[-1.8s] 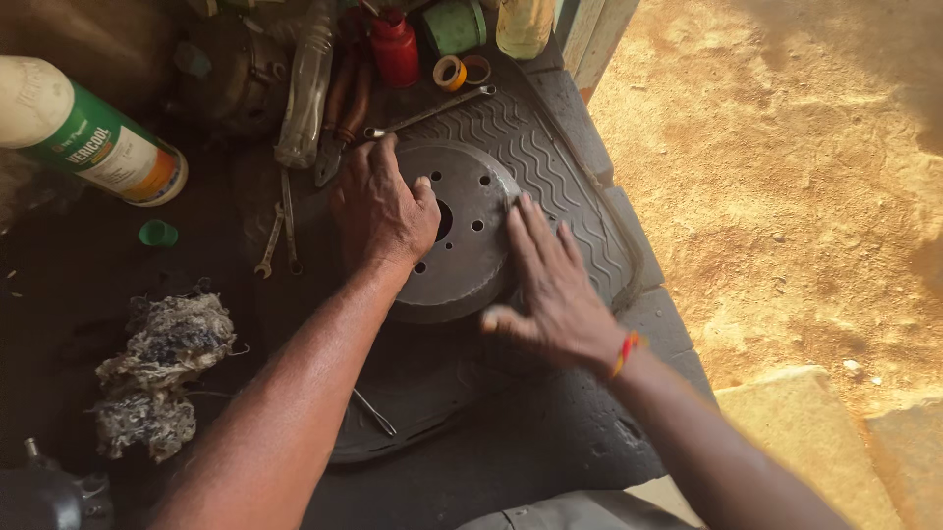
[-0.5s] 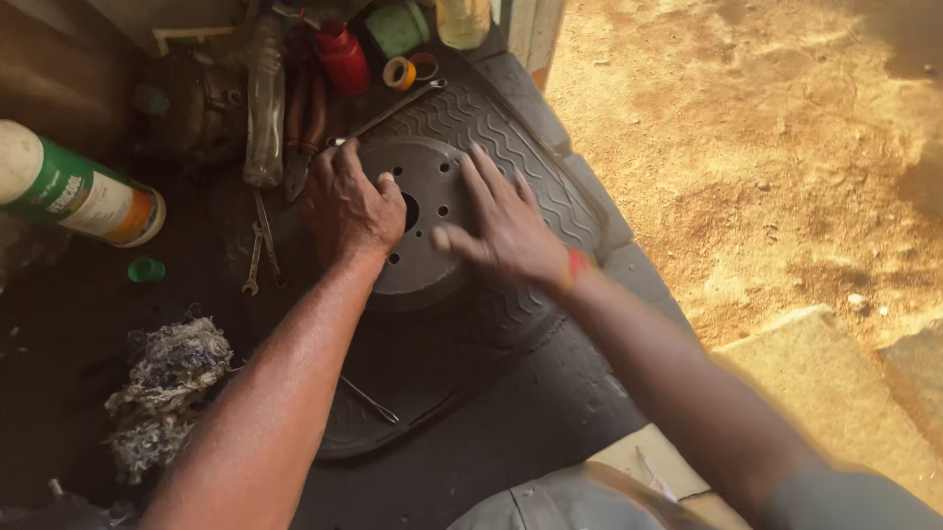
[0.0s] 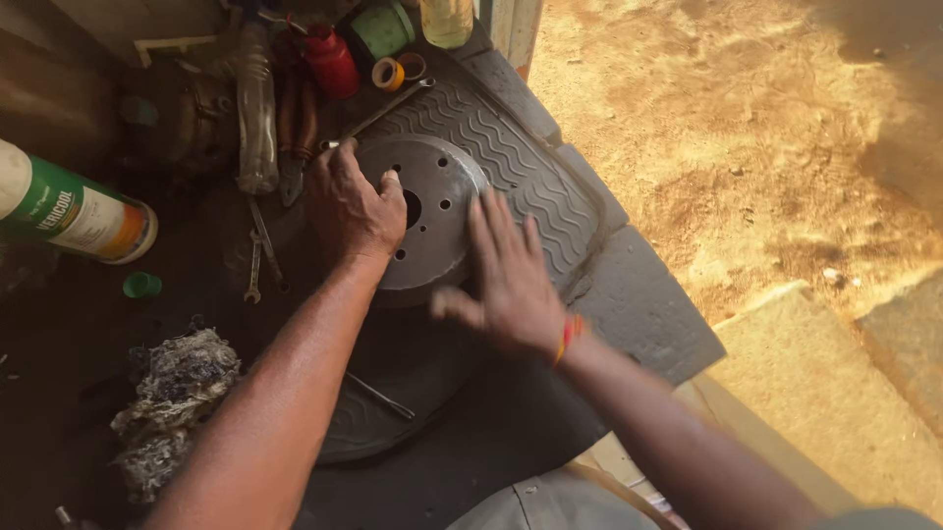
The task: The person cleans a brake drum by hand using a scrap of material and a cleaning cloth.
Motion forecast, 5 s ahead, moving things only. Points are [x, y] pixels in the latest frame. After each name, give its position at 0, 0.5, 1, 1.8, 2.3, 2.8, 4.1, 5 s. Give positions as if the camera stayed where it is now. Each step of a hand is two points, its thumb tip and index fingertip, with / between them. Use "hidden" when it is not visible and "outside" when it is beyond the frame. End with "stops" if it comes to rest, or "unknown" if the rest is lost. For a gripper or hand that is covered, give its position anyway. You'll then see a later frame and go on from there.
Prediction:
grey metal brake drum: [408, 218] [393, 213] [394, 232] [394, 223] [393, 218] [399, 218] [402, 223] [397, 211]
left hand: [389, 173]/[346, 140] [400, 315]/[428, 202] [442, 309]/[419, 196] [451, 314]/[425, 201] [468, 306]/[422, 191] [456, 291]/[426, 187] [374, 335]/[426, 209] [465, 303]/[413, 184]
right hand: [433, 304]/[480, 200] [434, 265]/[485, 178] [433, 299]/[482, 208] [438, 212]/[448, 126] [417, 336]/[460, 227] [423, 284]/[483, 188] [420, 303]/[468, 208] [418, 308]/[470, 207]

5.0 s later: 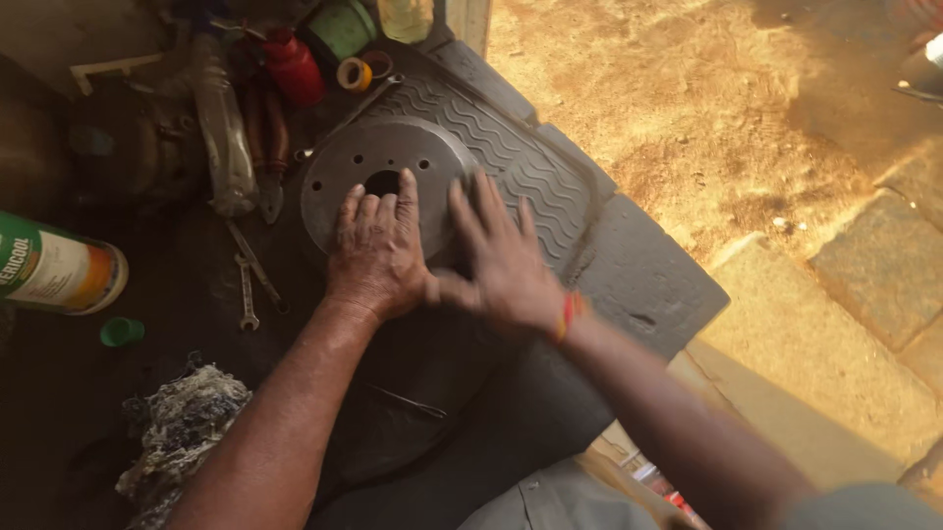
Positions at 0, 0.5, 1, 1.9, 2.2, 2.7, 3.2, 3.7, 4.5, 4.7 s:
small scrap of sandpaper: hidden hidden [457, 217] [458, 237] hidden hidden hidden hidden hidden hidden
left hand: [468, 282]/[398, 168] [430, 254]/[403, 168] [435, 282]/[406, 166] [450, 287]/[402, 168] [446, 285]/[400, 164] [443, 294]/[402, 171] [450, 298]/[404, 173] [452, 297]/[407, 170] [443, 287]/[392, 164] [436, 284]/[389, 164]
right hand: [425, 291]/[461, 183] [421, 291]/[461, 184] [410, 328]/[445, 215] [420, 372]/[448, 250] [407, 245]/[453, 149] [447, 182]/[484, 137] [448, 169]/[483, 121] [445, 201]/[489, 146] [453, 315]/[441, 283] [453, 319]/[445, 295]

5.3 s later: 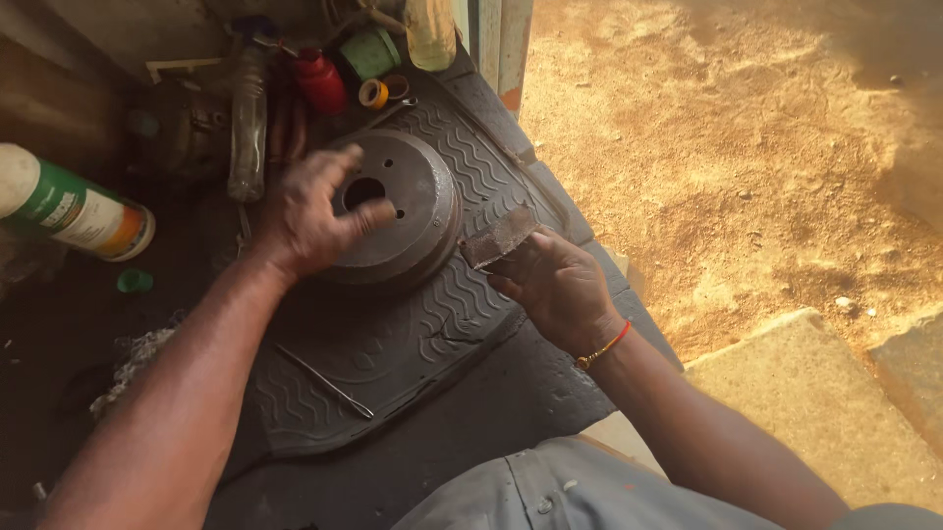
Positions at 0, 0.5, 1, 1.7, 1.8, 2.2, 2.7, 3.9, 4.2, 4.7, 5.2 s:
grey metal brake drum: [377, 208] [398, 201] [396, 196] [399, 198] [397, 197] [395, 197] [395, 198] [384, 204] [385, 201] [380, 205] [374, 211]
small scrap of sandpaper: [498, 237] [478, 212] [421, 261] [409, 279] [457, 210] [459, 202] [401, 267] [449, 182] [442, 185] [429, 190] [416, 195]
left hand: [390, 215]/[354, 150] [390, 158]/[371, 131] [389, 156]/[368, 131] [389, 159]/[367, 131] [387, 156]/[365, 130] [389, 160]/[365, 132] [389, 161]/[368, 130] [362, 148]/[349, 127] [360, 146]/[346, 127] [355, 150]/[344, 131] [346, 146]/[335, 129]
right hand: [538, 232]/[507, 228] [484, 224]/[483, 205] [431, 276]/[410, 259] [424, 287]/[405, 277] [448, 244]/[437, 225] [449, 229]/[438, 211] [416, 283]/[399, 270] [427, 236]/[424, 210] [431, 254]/[419, 207] [396, 285]/[400, 194] [391, 313]/[407, 221]

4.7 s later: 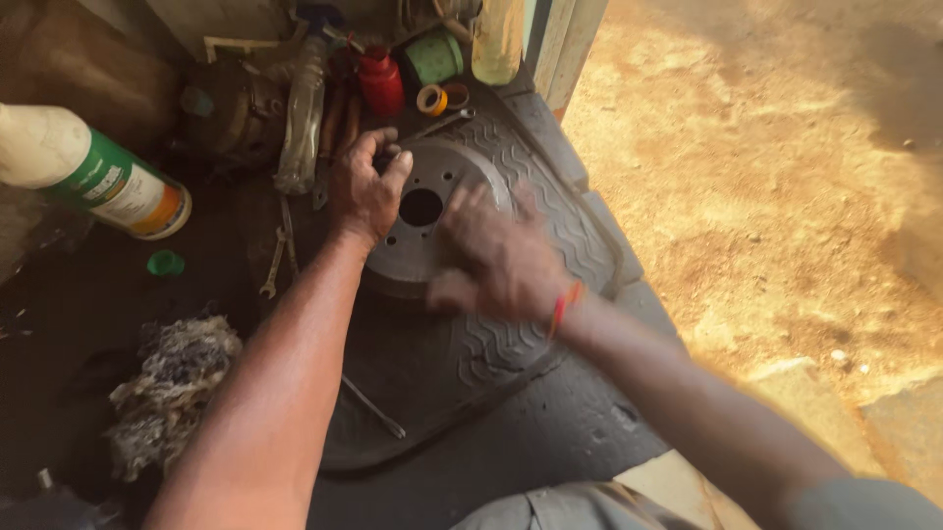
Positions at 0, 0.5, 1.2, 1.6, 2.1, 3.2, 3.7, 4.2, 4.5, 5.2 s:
small scrap of sandpaper: [486, 208] [473, 212] hidden hidden hidden hidden hidden [348, 238] [344, 243] [415, 279]
left hand: [407, 156]/[395, 135] [401, 153]/[388, 133] [350, 137]/[362, 127] [336, 134]/[353, 123] [315, 137]/[334, 115] [321, 136]/[341, 116] [300, 268]/[313, 235] [290, 267]/[313, 227] [294, 266]/[310, 227] [327, 262]/[315, 230]
right hand: [439, 300]/[452, 207] [437, 330]/[458, 236] [393, 236]/[415, 164] [379, 266]/[387, 191] [397, 235]/[401, 173] [370, 182]/[390, 140] [347, 279]/[332, 209] [370, 352]/[348, 272] [364, 345]/[337, 268] [472, 383]/[421, 313]

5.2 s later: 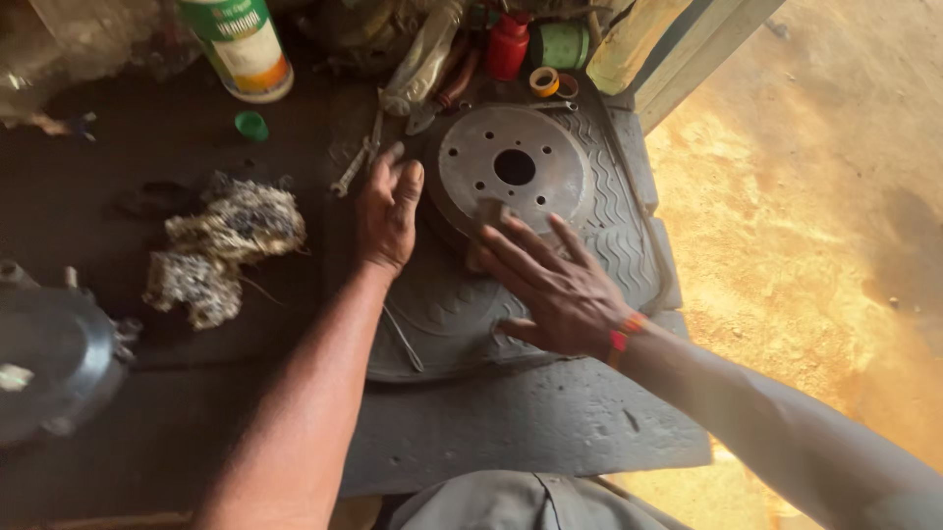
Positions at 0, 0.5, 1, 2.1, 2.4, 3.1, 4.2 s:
small scrap of sandpaper: [489, 216] [502, 221] [480, 181] hidden hidden [468, 147] hidden
left hand: [416, 169]/[400, 143] [428, 178]/[409, 156] [421, 176]/[415, 158] [423, 180]/[420, 166] stops
right hand: [500, 331]/[483, 248] [499, 340]/[495, 242] [466, 293]/[464, 204] [473, 155]/[499, 100] [477, 161]/[485, 112] [430, 239]/[451, 156] [464, 207]/[482, 141]

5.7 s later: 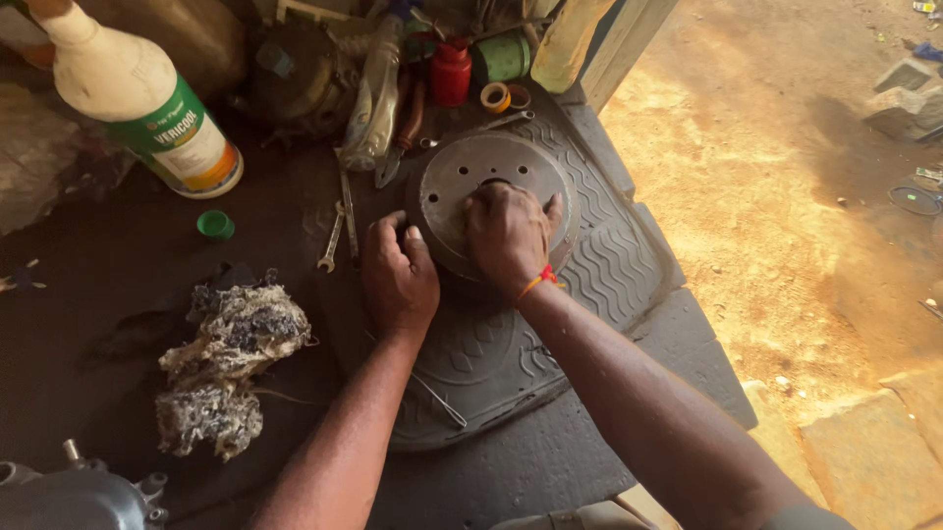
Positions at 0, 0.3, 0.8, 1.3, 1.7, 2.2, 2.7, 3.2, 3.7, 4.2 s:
small scrap of sandpaper: hidden hidden hidden hidden hidden [564, 192] [526, 202] [489, 211] [557, 184] [562, 166]
right hand: [471, 201]/[475, 200] [495, 214]/[487, 204] [429, 194]/[487, 176] [462, 217]/[471, 187] [566, 124]/[557, 111] [537, 256]/[548, 207] [478, 295]/[502, 218] [458, 330]/[476, 232] [513, 267]/[542, 193] [511, 240]/[538, 169]

